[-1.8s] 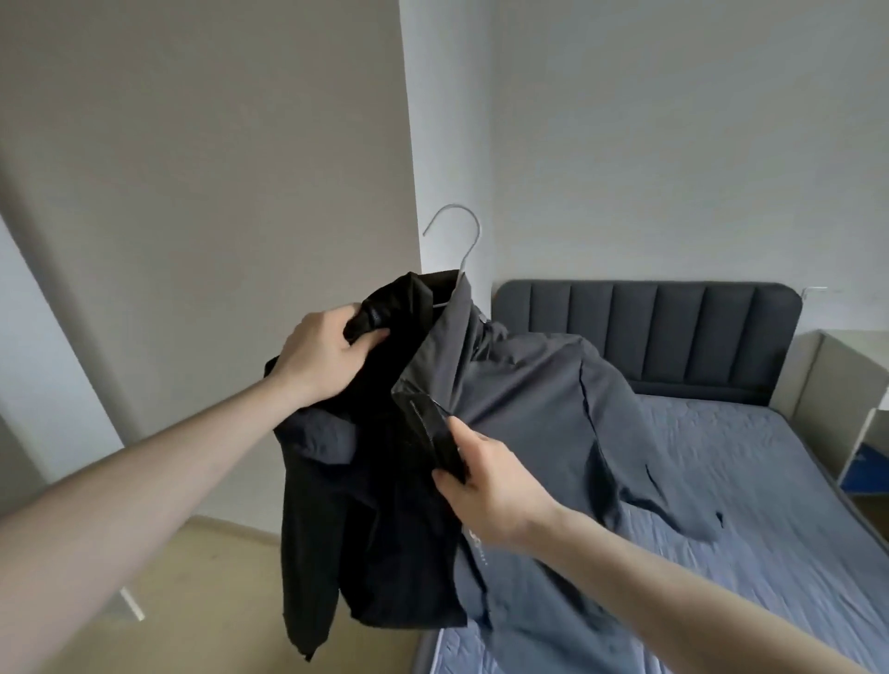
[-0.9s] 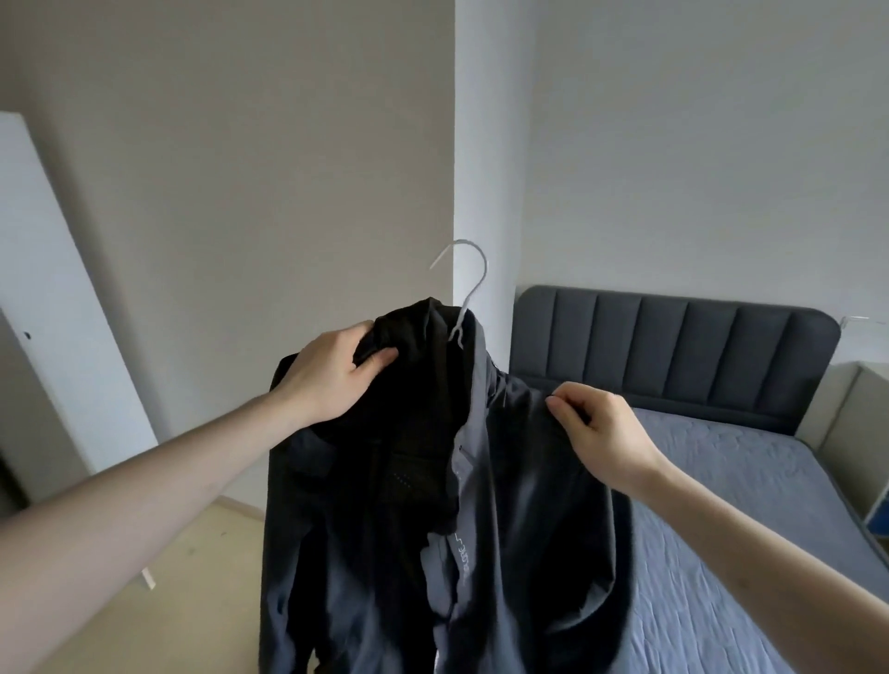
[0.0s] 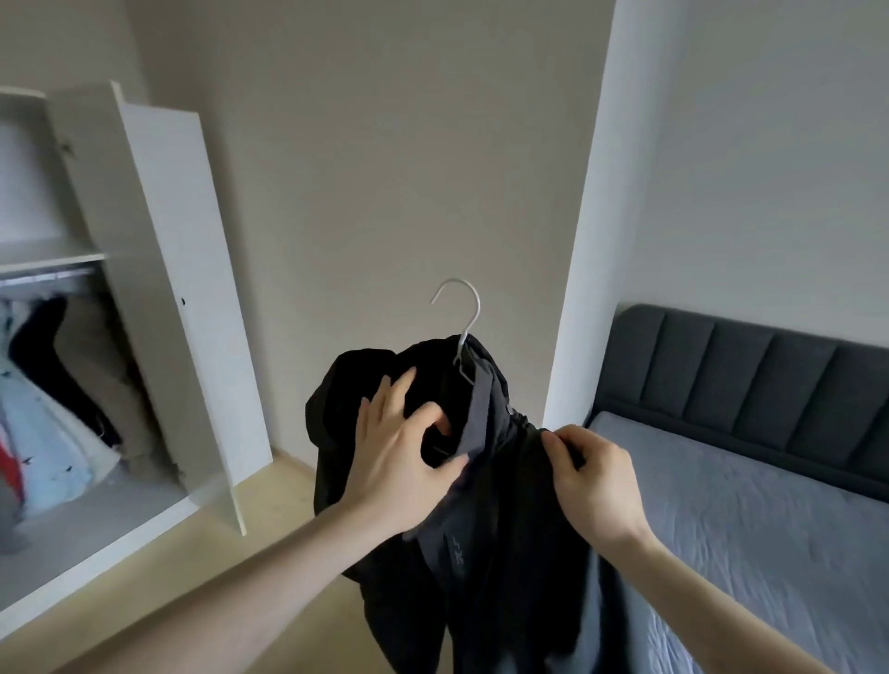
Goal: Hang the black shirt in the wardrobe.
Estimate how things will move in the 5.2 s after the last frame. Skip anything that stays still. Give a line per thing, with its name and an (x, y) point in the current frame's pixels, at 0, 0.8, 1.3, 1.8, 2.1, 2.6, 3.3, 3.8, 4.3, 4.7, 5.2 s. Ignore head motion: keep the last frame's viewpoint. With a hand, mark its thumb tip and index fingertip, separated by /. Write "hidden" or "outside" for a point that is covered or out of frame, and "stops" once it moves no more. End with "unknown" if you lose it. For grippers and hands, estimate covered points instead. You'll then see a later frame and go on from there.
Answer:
black shirt: (472, 521) (194, 470) (46, 468) outside outside outside outside outside outside outside outside
white wire hanger: (465, 333) (152, 320) (9, 298) outside outside outside outside outside hidden hidden hidden
left hand: (466, 460)/(440, 438) (87, 407)/(101, 404) (6, 370)/(18, 389) outside outside outside outside outside outside outside outside
right hand: (550, 434)/(550, 464) (209, 409)/(215, 435) (69, 384)/(66, 409) outside outside outside outside outside outside outside outside

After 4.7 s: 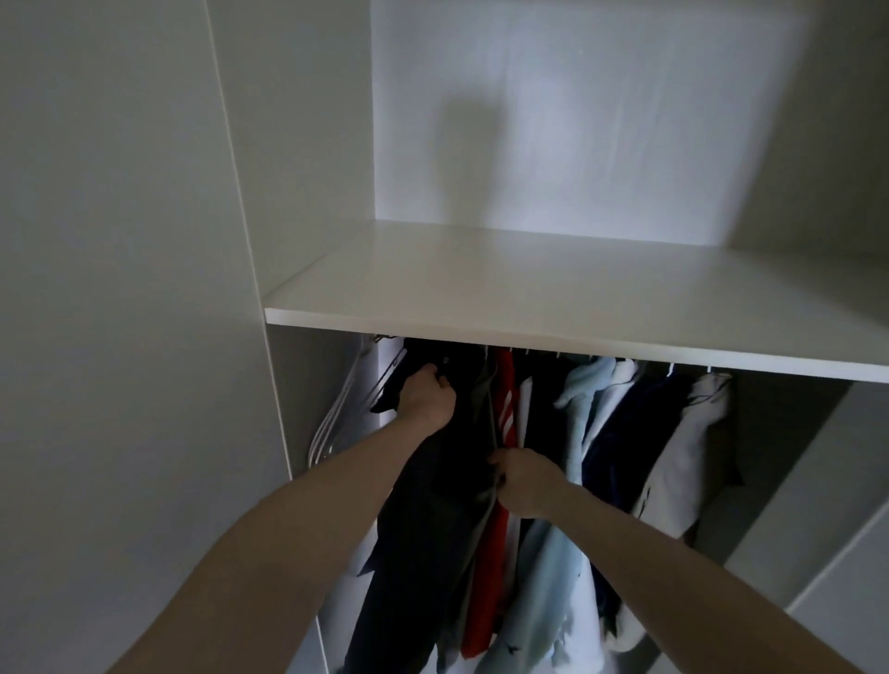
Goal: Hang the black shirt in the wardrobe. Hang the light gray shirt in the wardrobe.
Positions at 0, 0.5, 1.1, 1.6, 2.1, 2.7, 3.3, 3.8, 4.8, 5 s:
pink wire hanger: hidden hidden hidden hidden (385, 394) (410, 463) outside outside hidden hidden
left hand: (438, 378)/(441, 382) (446, 394)/(446, 395) (412, 416)/(412, 408) (368, 436)/(359, 432) (392, 448)/(392, 435) (381, 586)/(398, 584) outside outside unknown
right hand: (496, 483)/(494, 473) (496, 487)/(489, 452) (497, 493)/(489, 461) (494, 494)/(489, 471) (504, 504)/(498, 474) (529, 577)/(516, 545) outside unknown

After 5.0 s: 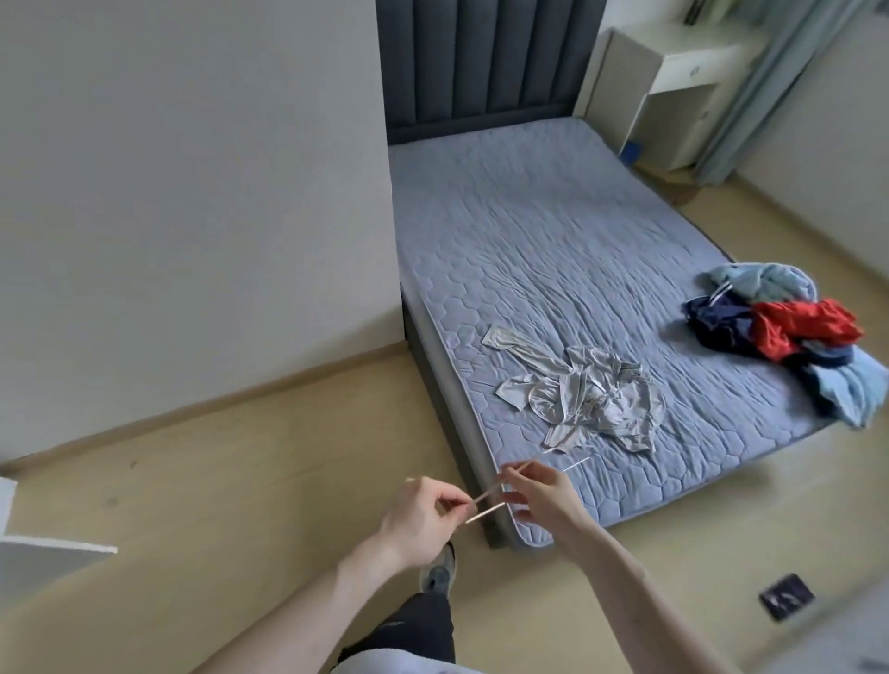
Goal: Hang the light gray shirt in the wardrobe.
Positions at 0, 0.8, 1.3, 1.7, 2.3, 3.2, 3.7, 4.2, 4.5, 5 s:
light gray shirt: (586, 393) (586, 393) (586, 393) (596, 396) (622, 361) (562, 313) (559, 277) (557, 259) (558, 255) (524, 248)
pink wire hanger: (528, 472) (676, 378) (701, 363) (661, 377) (692, 365) (636, 220) (701, 47) (680, 111) (633, 167) (643, 285)
left hand: (473, 507)/(473, 512) (550, 399)/(551, 403) (609, 384)/(609, 384) (593, 408)/(589, 406) (610, 341)/(612, 345) (520, 186)/(545, 179) (512, 207)/(502, 214) (517, 88)/(537, 80) (630, 1)/(661, 9) outside
right hand: (506, 475)/(501, 477) (678, 393)/(664, 389) (710, 377)/(695, 373) (681, 397)/(670, 393) (697, 377)/(689, 370) (642, 244)/(678, 238) (671, 123)/(718, 82) (672, 170)/(712, 135) (622, 250)/(626, 220) (566, 231)/(562, 220)

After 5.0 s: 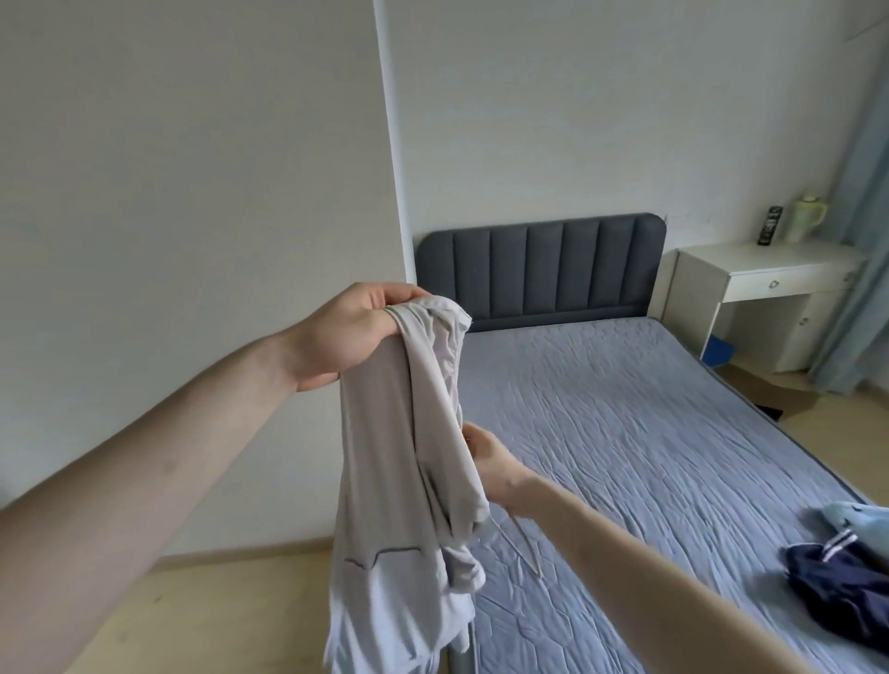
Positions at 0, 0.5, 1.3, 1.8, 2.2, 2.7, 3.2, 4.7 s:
light gray shirt: (406, 479) (417, 497) (353, 505) (335, 506) (343, 484) (372, 468) (338, 485) (360, 459)
pink wire hanger: (521, 542) (514, 345) (542, 352) (484, 408) (445, 418) (453, 394) (486, 396) (446, 385)
left hand: (420, 317)/(451, 325) (334, 406)/(322, 399) (347, 343)/(348, 357) (331, 334)/(310, 342) (348, 293)/(307, 318) (389, 255)/(353, 293) (327, 292)/(288, 300) (389, 237)/(370, 286)
right hand: (442, 471)/(446, 457) (525, 382)/(534, 379) (565, 367)/(558, 397) (543, 403)/(526, 432) (499, 416)/(486, 447) (484, 398)/(476, 444) (537, 397)/(537, 446) (480, 393)/(475, 440)

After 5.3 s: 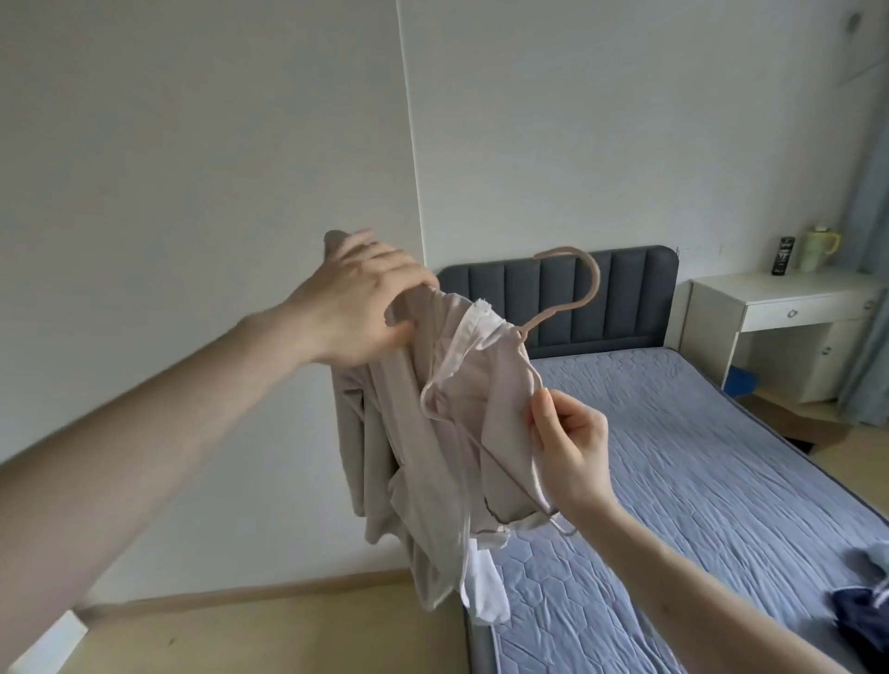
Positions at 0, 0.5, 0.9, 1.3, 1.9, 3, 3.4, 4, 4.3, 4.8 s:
light gray shirt: (438, 417) (410, 443) (401, 460) (450, 490) (463, 466) (187, 603) outside outside outside outside
pink wire hanger: (511, 382) (517, 331) (490, 304) (433, 355) (431, 268) (44, 436) outside outside outside hidden
left hand: (410, 319)/(426, 301) (400, 277)/(374, 287) (368, 265)/(333, 272) (317, 339)/(294, 355) (338, 333)/(314, 358) (23, 507)/(46, 502) outside outside outside outside
right hand: (540, 389)/(545, 438) (551, 496)/(540, 473) (477, 486)/(474, 494) (596, 351)/(579, 348) (454, 434)/(451, 406) (249, 478)/(297, 478) outside outside outside outside

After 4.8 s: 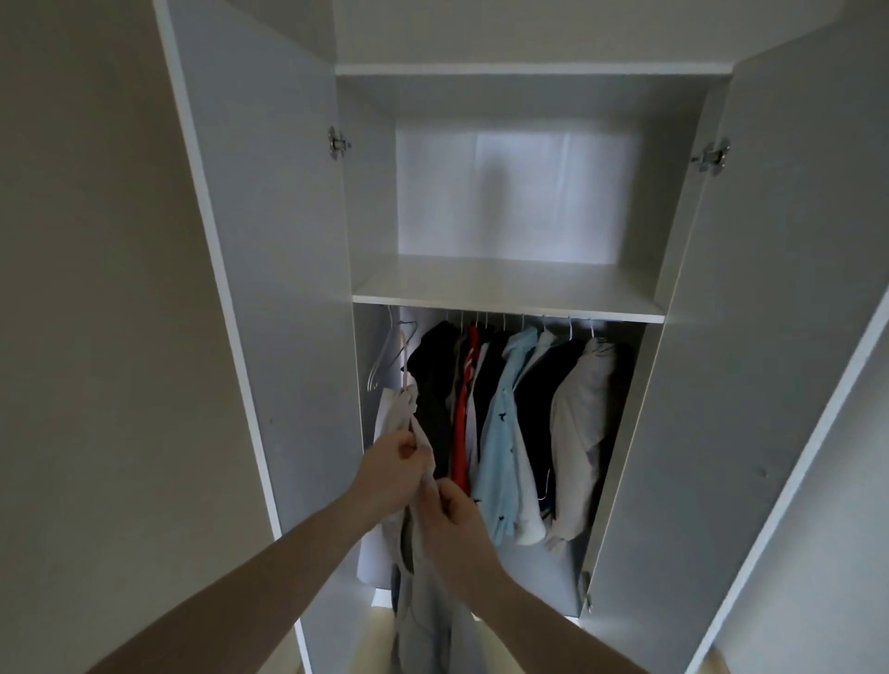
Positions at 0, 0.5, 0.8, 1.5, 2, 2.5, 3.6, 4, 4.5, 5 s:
light gray shirt: (410, 549) (364, 398) (364, 386) (403, 379) (403, 380) (394, 384) (404, 380) (414, 370) (414, 370) hidden
pink wire hanger: (404, 364) (386, 328) (384, 326) (397, 328) (406, 325) hidden hidden hidden hidden hidden
left hand: (423, 445)/(416, 467) (376, 381)/(374, 397) (373, 373)/(369, 386) (384, 370)/(387, 378) (399, 355)/(402, 362) (403, 342)/(405, 347) (414, 362)/(417, 358) (403, 375)/(409, 368) (471, 428)/(478, 424) (568, 652)/(586, 658)
right hand: (422, 479)/(428, 513) (434, 428)/(429, 429) (445, 407)/(439, 403) (434, 390)/(429, 367) (443, 388)/(437, 368) (432, 382)/(422, 358) (443, 380)/(434, 363) (461, 393)/(454, 379) (515, 468)/(525, 446) outside

